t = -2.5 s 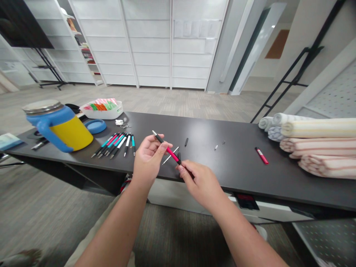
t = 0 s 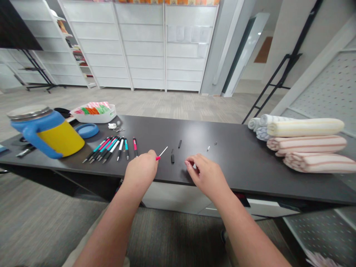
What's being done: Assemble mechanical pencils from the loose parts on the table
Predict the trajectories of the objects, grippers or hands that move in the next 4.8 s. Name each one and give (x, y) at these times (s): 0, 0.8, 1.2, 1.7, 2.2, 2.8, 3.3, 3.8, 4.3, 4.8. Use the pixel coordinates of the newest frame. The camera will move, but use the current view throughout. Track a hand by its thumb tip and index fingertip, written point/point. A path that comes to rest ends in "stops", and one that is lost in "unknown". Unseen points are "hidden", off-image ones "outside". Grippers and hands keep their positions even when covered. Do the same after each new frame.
pink pen barrel: (156, 159) (173, 170) (175, 172) (159, 148) (161, 149) (169, 163) (169, 165) (168, 163) (170, 167) (174, 171)
thin white refill: (162, 153) (187, 161) (190, 163) (225, 146) (216, 146) (201, 159) (196, 162) stops
small white plastic click piece: (208, 148) (208, 148) (208, 148) (208, 148) (207, 149) (184, 161) (180, 164) (180, 163) stops
left hand: (156, 158)/(153, 161) (172, 169)/(171, 174) (176, 173)/(173, 180) (162, 148)/(166, 152) (165, 149)/(171, 150) (179, 166)/(179, 160) (176, 166)/(178, 167) (176, 165)/(176, 164) (177, 167)/(178, 167) (175, 168)/(181, 162)
right hand: (188, 163)/(187, 165) (186, 168)/(180, 159) (188, 168)/(182, 163) (216, 148)/(215, 144) (210, 152)/(210, 151) (187, 162)/(196, 165) (182, 166)/(194, 169) stops

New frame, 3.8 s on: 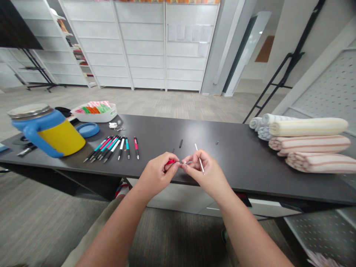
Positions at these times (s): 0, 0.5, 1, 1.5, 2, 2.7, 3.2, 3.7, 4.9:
pink pen barrel: (170, 162) (172, 166) (176, 170) (167, 164) (168, 165) (168, 166) (170, 163) (175, 163) (159, 148)
thin white refill: (200, 159) (200, 160) (198, 161) (200, 156) (198, 158) (196, 158) (197, 155) (194, 159) (162, 141)
left hand: (177, 164)/(177, 164) (179, 166)/(179, 167) (177, 168)/(182, 161) (177, 162)/(176, 164) (178, 163)/(180, 163) (178, 164)/(180, 165) (180, 165)/(179, 162) (178, 164)/(179, 165) (164, 146)/(167, 150)
right hand: (183, 166)/(195, 166) (183, 163)/(195, 166) (182, 164)/(194, 166) (200, 151)/(185, 154) (200, 152)/(188, 160) (190, 154)/(184, 160) (185, 157)/(184, 162) (182, 163)/(179, 164) (187, 162)/(185, 158)

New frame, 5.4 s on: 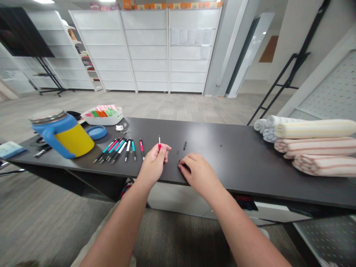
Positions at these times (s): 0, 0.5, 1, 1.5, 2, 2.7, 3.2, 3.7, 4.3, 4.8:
pink pen barrel: (160, 148) (164, 150) (166, 150) (162, 149) (160, 150) (164, 153) (165, 153) (164, 152) (164, 151) (169, 155)
thin white refill: (160, 140) (165, 142) (167, 142) (162, 141) (161, 143) (166, 146) (168, 145) (166, 146) (166, 145) (173, 150)
black rubber grip sleeve: (180, 162) (200, 157) hidden hidden hidden (179, 139) (180, 138) (193, 135) (194, 151) (194, 165)
slim black front tube: (185, 145) (185, 145) (185, 145) (185, 145) (185, 145) (185, 145) (185, 145) (185, 145) (184, 147) (189, 161)
small metal spring: (178, 152) (178, 152) (178, 152) (178, 152) (174, 152) (164, 139) (166, 140) (167, 142) (166, 141) (175, 147)
left hand: (165, 146)/(170, 150) (169, 149)/(173, 154) (171, 149)/(175, 156) (168, 148)/(171, 154) (164, 150)/(169, 155) (170, 153)/(173, 159) stops
right hand: (181, 166)/(180, 166) (201, 160)/(198, 158) (226, 155)/(221, 155) (188, 151)/(188, 147) (178, 151)/(176, 152) (167, 136)/(168, 138) (168, 136)/(170, 137) (182, 134)/(182, 136) (183, 147)/(188, 150) (189, 164)/(190, 162)

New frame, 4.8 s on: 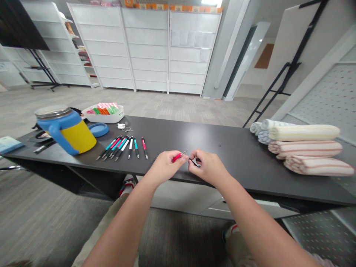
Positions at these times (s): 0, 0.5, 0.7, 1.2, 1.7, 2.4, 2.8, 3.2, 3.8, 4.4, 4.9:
pink pen barrel: (173, 153) (178, 157) (182, 157) (186, 161) (188, 166) (190, 165) (190, 164) (189, 165) (191, 165) (190, 164) (189, 162)
thin white refill: (177, 148) (184, 153) (187, 157) (191, 161) hidden hidden hidden hidden hidden hidden hidden
black rubber grip sleeve: (196, 162) (205, 166) (220, 166) (215, 166) (212, 170) hidden hidden hidden hidden (210, 168) (213, 168)
slim black front tube: (191, 159) (194, 161) (207, 159) (202, 162) (199, 166) (198, 166) (198, 165) stops
small metal spring: (179, 145) (188, 151) (191, 156) (195, 161) hidden hidden hidden hidden hidden hidden hidden
right hand: (191, 162)/(192, 160) (197, 164)/(195, 164) (206, 163)/(205, 162) (202, 166)/(201, 163) (198, 169)/(195, 167) (198, 168)/(195, 170) (198, 167)/(195, 168) (198, 167)/(195, 168) (198, 168)/(195, 168) (199, 167)/(200, 165) (204, 167)/(203, 164)

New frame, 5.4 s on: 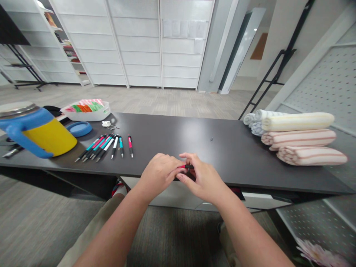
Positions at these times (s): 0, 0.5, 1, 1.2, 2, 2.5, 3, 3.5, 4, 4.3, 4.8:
pink pen barrel: (181, 167) (176, 161) (179, 164) (180, 164) (170, 162) (171, 163) (189, 172) (188, 175) (174, 163) stops
black rubber grip sleeve: (190, 174) hidden hidden hidden (188, 158) (184, 161) (204, 174) (195, 167) (187, 161) stops
slim black front tube: (189, 167) (187, 160) (186, 164) (186, 164) (181, 160) hidden hidden hidden hidden hidden hidden
left hand: (181, 169)/(184, 166) (179, 165)/(181, 162) (181, 166)/(182, 165) (181, 167)/(183, 165) (175, 164)/(176, 162) (175, 166)/(177, 163) (191, 175)/(192, 173) (191, 177)/(193, 178) (179, 166)/(181, 164) stops
right hand: (181, 175)/(181, 158) (197, 160)/(195, 158) (188, 167)/(186, 164) (189, 165)/(188, 166) (195, 156)/(194, 156) (188, 162)/(188, 161) (215, 144)/(193, 152) (191, 149)/(178, 160) (196, 155)/(196, 155) (192, 162)/(198, 160) (191, 165)/(198, 162)

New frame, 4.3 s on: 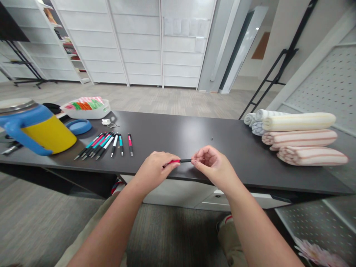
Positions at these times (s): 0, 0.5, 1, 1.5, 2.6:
small metal cone tip: (212, 138) (212, 138) (212, 138) (212, 139) (192, 160)
right hand: (192, 161)/(198, 159) (191, 164)/(198, 161) (189, 164)/(195, 162) (213, 141)/(217, 138) (192, 162)/(190, 160)

